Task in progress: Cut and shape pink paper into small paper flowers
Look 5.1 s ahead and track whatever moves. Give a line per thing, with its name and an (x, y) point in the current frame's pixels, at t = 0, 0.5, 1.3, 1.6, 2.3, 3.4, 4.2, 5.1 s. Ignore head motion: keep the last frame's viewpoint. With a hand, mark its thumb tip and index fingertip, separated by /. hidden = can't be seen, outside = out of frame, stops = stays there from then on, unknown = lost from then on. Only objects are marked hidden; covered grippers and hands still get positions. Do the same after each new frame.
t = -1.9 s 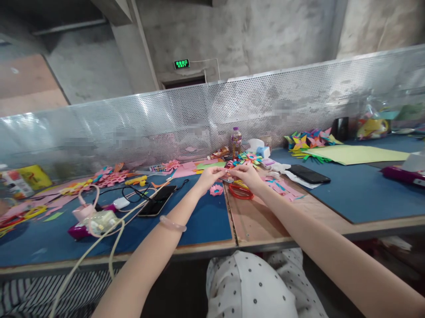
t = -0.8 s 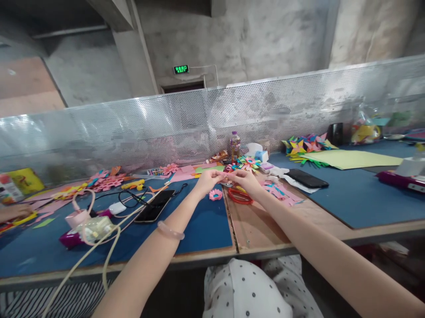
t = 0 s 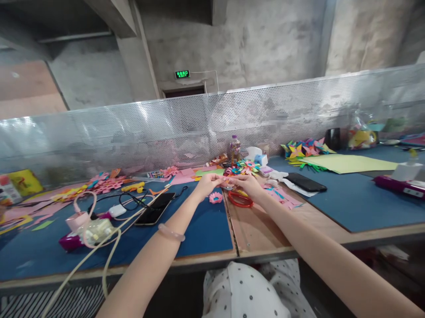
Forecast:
right hand: (230, 181)/(227, 180) (232, 179)/(230, 181) (229, 185)/(228, 188) (232, 185)/(225, 180) (228, 179)/(233, 188) (231, 180)/(227, 176) (231, 178)/(229, 178) (233, 176)/(231, 177)

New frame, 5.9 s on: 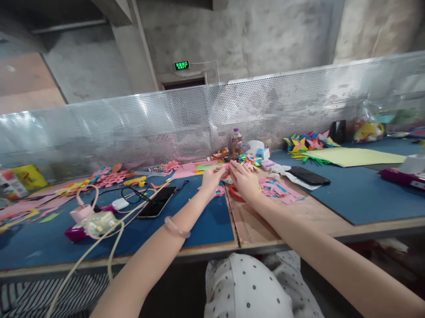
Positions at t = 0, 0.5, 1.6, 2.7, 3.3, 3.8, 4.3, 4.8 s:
right hand: (231, 173)/(227, 165) (232, 175)/(226, 164) (232, 173)/(230, 170) (232, 173)/(229, 170) (231, 177)/(227, 169) (234, 166)/(231, 170) (231, 169)/(229, 174) (231, 169)/(229, 174)

